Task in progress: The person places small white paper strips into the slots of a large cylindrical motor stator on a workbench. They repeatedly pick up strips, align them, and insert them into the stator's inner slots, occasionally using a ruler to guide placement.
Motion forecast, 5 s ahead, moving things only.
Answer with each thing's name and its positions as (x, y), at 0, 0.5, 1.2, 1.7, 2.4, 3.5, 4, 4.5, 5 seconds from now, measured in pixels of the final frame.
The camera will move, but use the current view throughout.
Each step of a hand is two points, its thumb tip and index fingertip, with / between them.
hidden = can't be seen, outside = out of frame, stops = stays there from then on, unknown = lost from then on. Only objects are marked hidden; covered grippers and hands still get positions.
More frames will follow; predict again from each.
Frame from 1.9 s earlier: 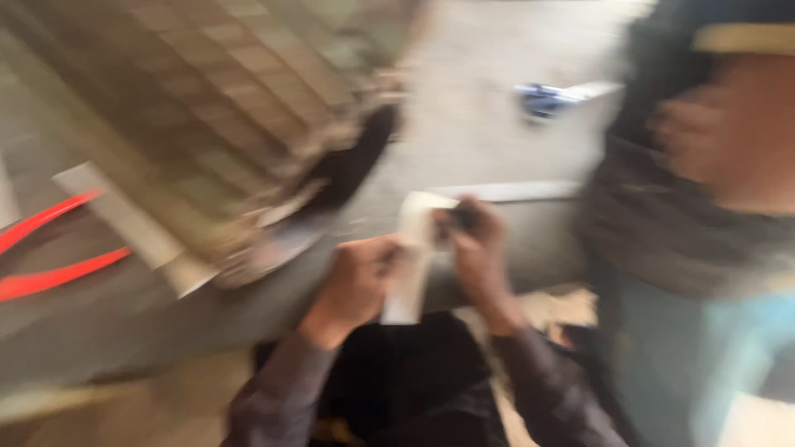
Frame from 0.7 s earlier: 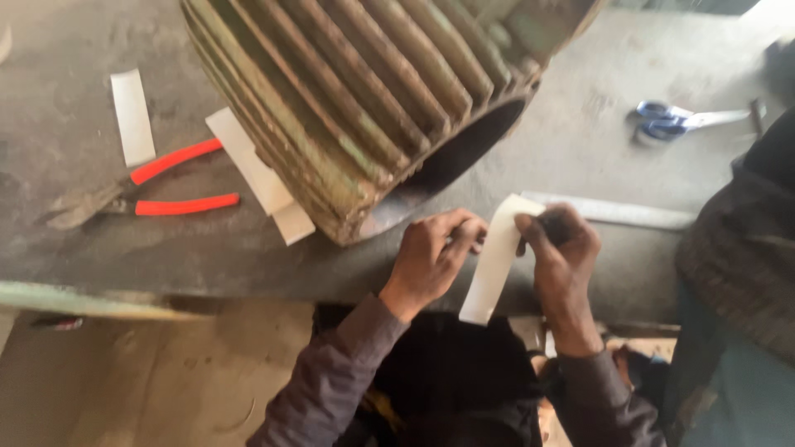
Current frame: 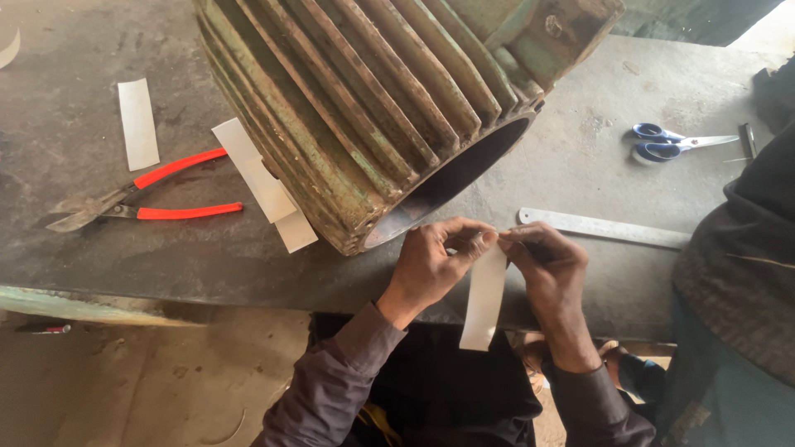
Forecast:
white paper strip: (484, 289) (479, 290) (478, 292) (476, 295) (479, 296) (489, 292) (481, 288) (478, 294) (465, 295)
left hand: (494, 240)/(494, 230) (491, 238)/(487, 225) (490, 238)/(491, 229) (488, 238)/(487, 223) (489, 240)/(486, 231) (487, 235)/(494, 234) (487, 236)/(485, 231) (495, 241)/(491, 230) (489, 261)/(481, 253)
right hand: (505, 245)/(505, 236) (499, 250)/(501, 231) (498, 243)/(500, 232) (501, 243)/(504, 228) (502, 244)/(504, 233) (515, 240)/(514, 233) (505, 248)/(506, 232) (509, 243)/(506, 237) (509, 259)/(499, 258)

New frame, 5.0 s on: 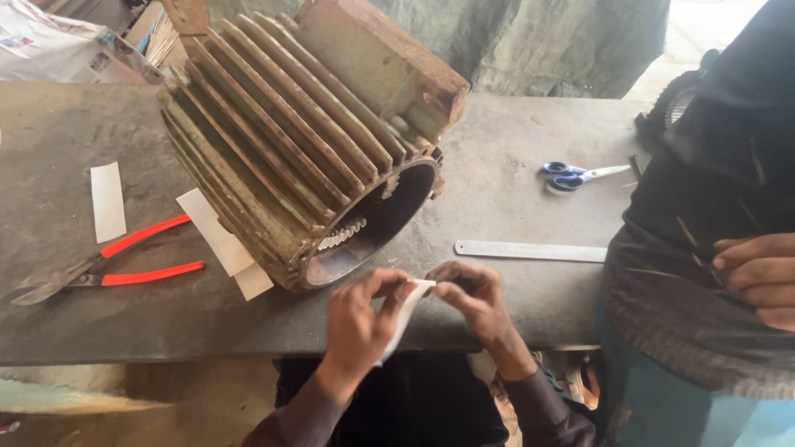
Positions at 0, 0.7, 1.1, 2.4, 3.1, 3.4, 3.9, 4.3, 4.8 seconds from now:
white paper strip: (402, 317) (354, 330) (359, 312) (378, 304) (377, 300) (380, 300) (379, 304) (365, 303) (395, 294)
steel ruler: (547, 252) (575, 254) (494, 247) (561, 255) (583, 256) (563, 260) (562, 257) (579, 252) (590, 257)
left hand: (413, 281)/(408, 277) (439, 343)/(417, 317) (446, 373)/(420, 301) (457, 376)/(425, 286) (452, 371)/(429, 294) (449, 367)/(416, 310) (442, 373)/(408, 312) (449, 369)/(411, 287) (423, 354)/(392, 297)
right hand: (439, 282)/(433, 283) (465, 249)/(466, 233) (473, 264)/(470, 247) (436, 290)/(425, 275) (428, 269)/(420, 257) (435, 279)/(427, 267) (456, 309)/(438, 296) (424, 278)/(419, 254) (437, 296)/(440, 267)

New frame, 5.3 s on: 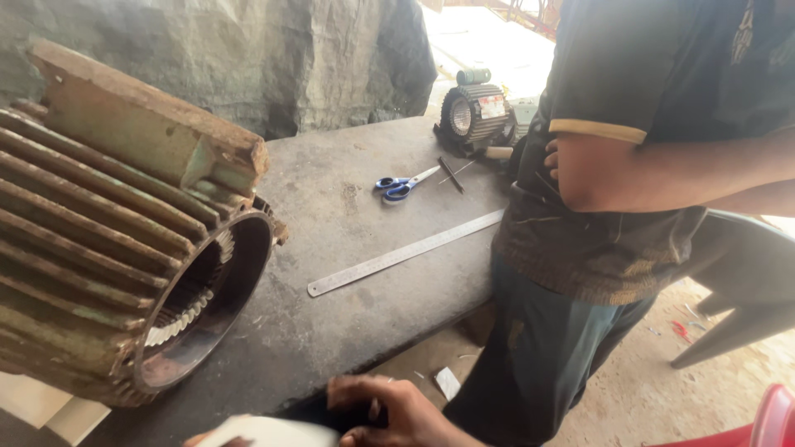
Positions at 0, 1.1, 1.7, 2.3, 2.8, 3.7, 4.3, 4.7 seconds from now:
white paper strip: (271, 433) (324, 425) outside (228, 397) (256, 390) (245, 383) (250, 392) (249, 389)
steel ruler: (410, 251) (410, 251) (410, 251) (398, 243) (355, 272) (390, 275) (361, 283) (375, 292)
left hand: (293, 393)/(278, 359) (321, 427)/(318, 416) (299, 349)/(290, 348) (312, 354)/(297, 345) (366, 403)/(313, 383) (355, 406)/(301, 356) (338, 403)/(293, 368) (319, 395)/(293, 365)
right hand: (348, 433)/(341, 389) (330, 416)/(341, 403) (321, 311)/(311, 286) (298, 289)/(296, 278) (305, 343)/(295, 336) (301, 334)/(294, 322) (320, 348)/(305, 340) (333, 341)/(318, 337)

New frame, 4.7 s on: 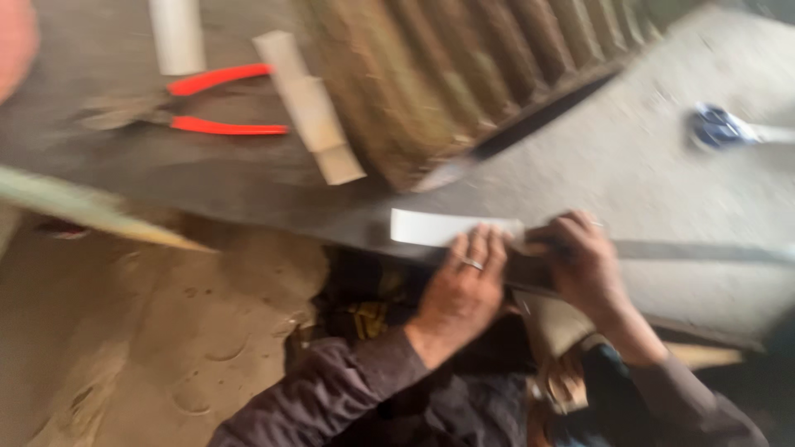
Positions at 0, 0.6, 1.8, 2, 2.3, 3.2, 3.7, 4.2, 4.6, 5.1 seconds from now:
white paper strip: (450, 230) (175, 71) (306, 85) stops
steel ruler: (683, 252) (631, 245) (632, 245) (652, 247) (685, 251) (694, 256) (685, 248) (686, 252) (692, 237) (695, 249)
white paper strip: (335, 159) (335, 159) (337, 156) (290, 122) (442, 270) (453, 217) (452, 219) (454, 226) (457, 229) (451, 225)
left hand: (501, 280)/(498, 240) (249, 134)/(263, 111) (337, 138)/(347, 128) (293, 156)/(287, 146) (424, 286)/(445, 269) (530, 297)/(512, 227) (540, 320)/(514, 233) (535, 320)/(519, 245) (533, 316)/(517, 244) (513, 307)/(505, 238)
right hand: (544, 246)/(536, 233) (554, 236)/(545, 226) (541, 234)/(538, 222) (541, 239)/(536, 227) (538, 240)/(538, 228) (537, 237)/(538, 217) (524, 228)/(525, 213) (527, 237)/(523, 219) (534, 206)/(532, 190) (527, 219)/(526, 204)

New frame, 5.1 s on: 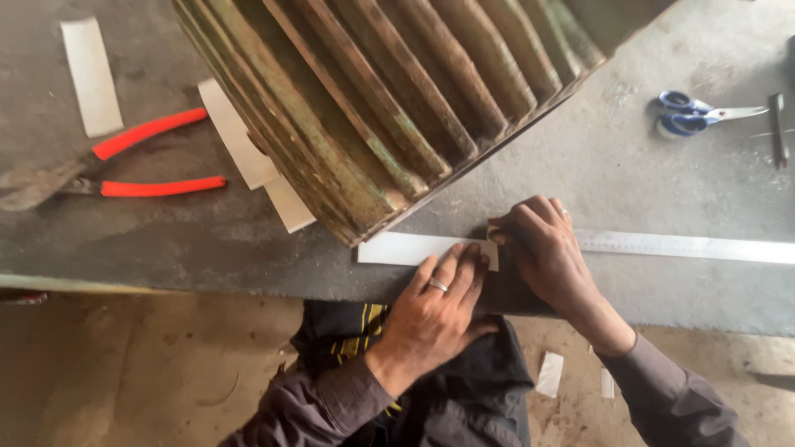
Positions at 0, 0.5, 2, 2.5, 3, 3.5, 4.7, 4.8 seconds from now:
steel ruler: (671, 246) (660, 263) (685, 254) stops
white paper strip: (422, 251) (428, 258) hidden hidden (557, 430) (499, 377) (474, 347) (470, 322)
right hand: (499, 237)/(495, 223) (506, 266)/(496, 250) (511, 411)/(478, 375) unknown

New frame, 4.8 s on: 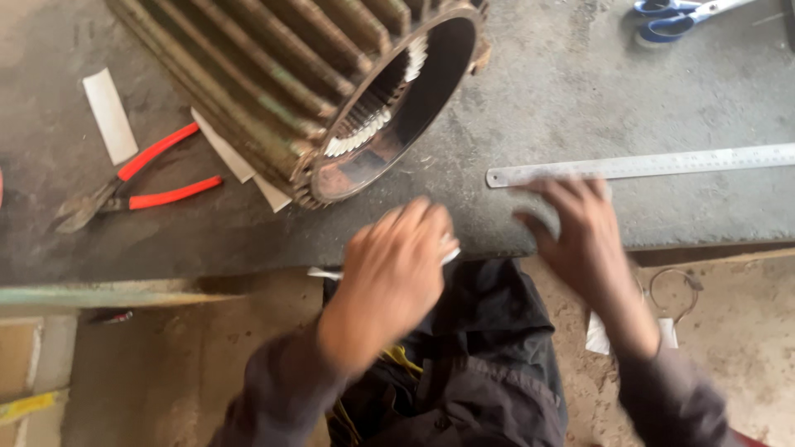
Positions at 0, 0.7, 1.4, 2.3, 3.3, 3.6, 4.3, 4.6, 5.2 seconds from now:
steel ruler: (665, 163) (665, 160) (610, 145) (593, 148) (622, 179) (578, 184) (507, 198) (443, 211) (443, 211)
white paper strip: (445, 256) (397, 218) (400, 220) (402, 219) (389, 252) (229, 260) (200, 158) stops
white paper strip: (272, 194) (272, 194) (272, 194) (272, 194) (272, 194) (272, 194) (256, 165) (370, 276) (409, 234)
left hand: (450, 237)/(438, 239) (486, 250)/(458, 219) (495, 267)/(455, 216) (474, 260)/(446, 213) (475, 274)/(468, 257) (161, 189)/(187, 183) (281, 204)/(284, 186) (400, 314)/(394, 304) (491, 285)/(477, 270)
right hand: (510, 219)/(510, 199) (495, 183)/(492, 173) (472, 196)/(459, 181) (473, 205)/(461, 187) (529, 193)/(532, 185) (532, 190)/(535, 189) (528, 188)/(527, 186) (514, 197)/(517, 169) (527, 260)/(532, 250)

